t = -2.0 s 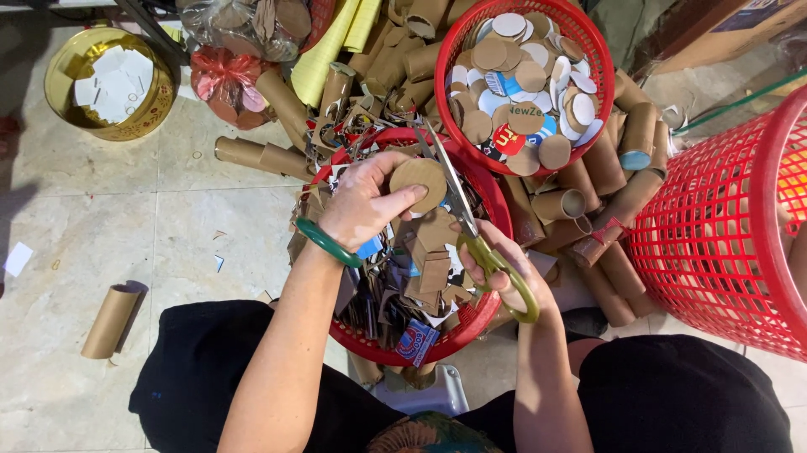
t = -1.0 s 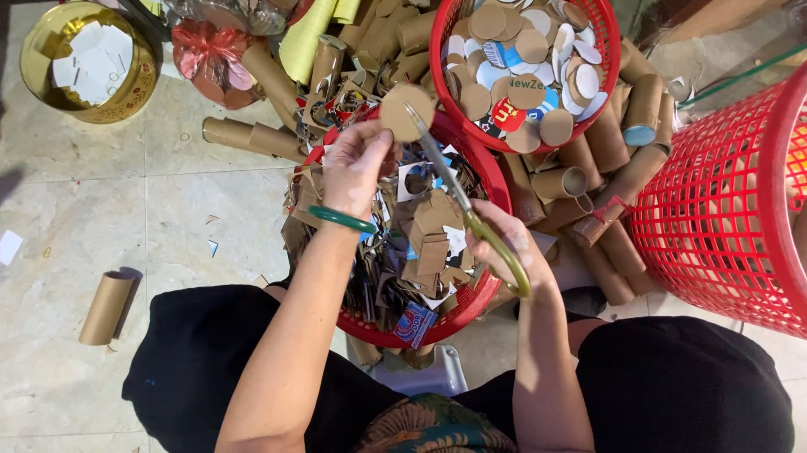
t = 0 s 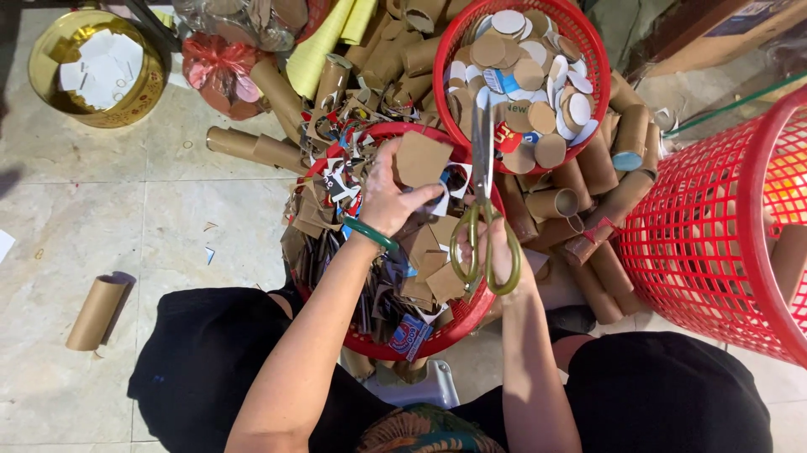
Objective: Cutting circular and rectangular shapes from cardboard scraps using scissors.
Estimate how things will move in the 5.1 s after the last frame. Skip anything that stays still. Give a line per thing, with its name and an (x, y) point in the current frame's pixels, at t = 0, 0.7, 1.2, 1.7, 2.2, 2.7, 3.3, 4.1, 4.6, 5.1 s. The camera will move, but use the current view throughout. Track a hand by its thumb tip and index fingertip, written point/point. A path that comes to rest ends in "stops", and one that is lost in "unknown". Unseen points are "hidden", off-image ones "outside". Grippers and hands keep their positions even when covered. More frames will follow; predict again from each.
scissors with olive-green handles: (483, 204) (446, 215) (449, 220) (444, 225) (438, 225) (437, 227) (438, 231) (433, 222) stops
brown cardboard piece: (422, 160) (413, 158) (410, 168) (394, 162) (388, 165) (388, 166) (383, 175) (392, 167) stops
left hand: (439, 186)/(408, 140) (415, 171)/(410, 151) (411, 175)/(412, 157) (394, 160)/(383, 141) (383, 158)/(366, 132) (384, 157)/(367, 142) (382, 161)/(376, 149) (405, 174)/(400, 157) (404, 180)/(405, 160) (396, 180)/(396, 154)
right hand: (501, 215)/(468, 204) (463, 268)/(436, 203) (472, 276)/(447, 211) (472, 283)/(433, 217) (463, 276)/(425, 219) (463, 278)/(421, 224) (470, 279)/(424, 228) (454, 281)/(429, 209) (470, 277)/(426, 218) (467, 275)/(420, 221)

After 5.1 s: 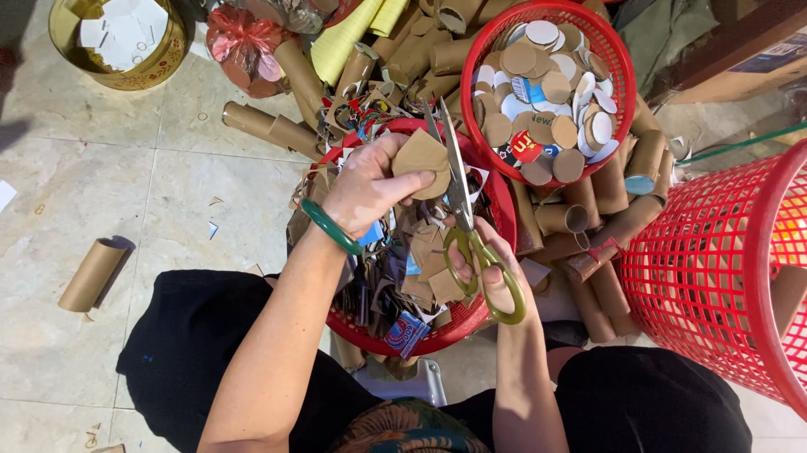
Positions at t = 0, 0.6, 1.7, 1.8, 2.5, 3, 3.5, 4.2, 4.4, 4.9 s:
scissors with olive-green handles: (464, 223) (467, 222) (468, 223) (470, 223) (466, 226) (468, 230) (522, 202) (539, 201) (533, 204) (512, 210)
brown cardboard piece: (421, 166) (424, 168) (431, 185) (432, 181) (408, 165) (409, 131) (541, 95) (536, 124) stops
left hand: (427, 175)/(430, 150) (428, 174)/(424, 148) (442, 191)/(443, 174) (441, 188)/(441, 168) (414, 160)/(418, 153) (399, 141)/(400, 124) (436, 241)/(430, 221) (418, 250)/(417, 232) (436, 260)/(426, 214) (423, 181)/(420, 188)
right hand: (496, 278)/(444, 220) (501, 281)/(449, 219) (502, 283)/(453, 215) (509, 281)/(455, 219) (484, 268)/(451, 225) (487, 270)/(454, 224) (526, 212)/(503, 196) (555, 205)/(520, 195) (542, 207)/(514, 198) (512, 218)/(496, 201)

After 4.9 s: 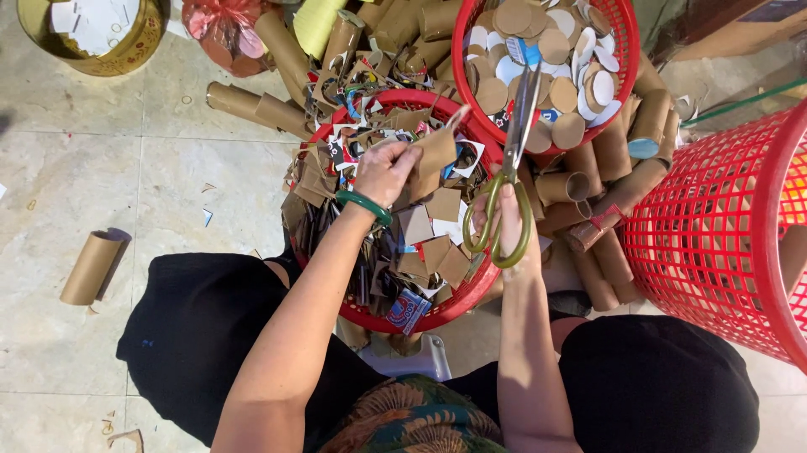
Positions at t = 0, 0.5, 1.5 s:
scissors with olive-green handles: (508, 176) (469, 179) (455, 181)
brown cardboard square: (432, 154) (436, 114) (422, 114)
left hand: (417, 151)/(414, 160) (403, 112)/(407, 107) (426, 126)/(415, 109)
right hand: (508, 184)/(492, 168) (495, 221)/(456, 160) (467, 232)/(438, 169)

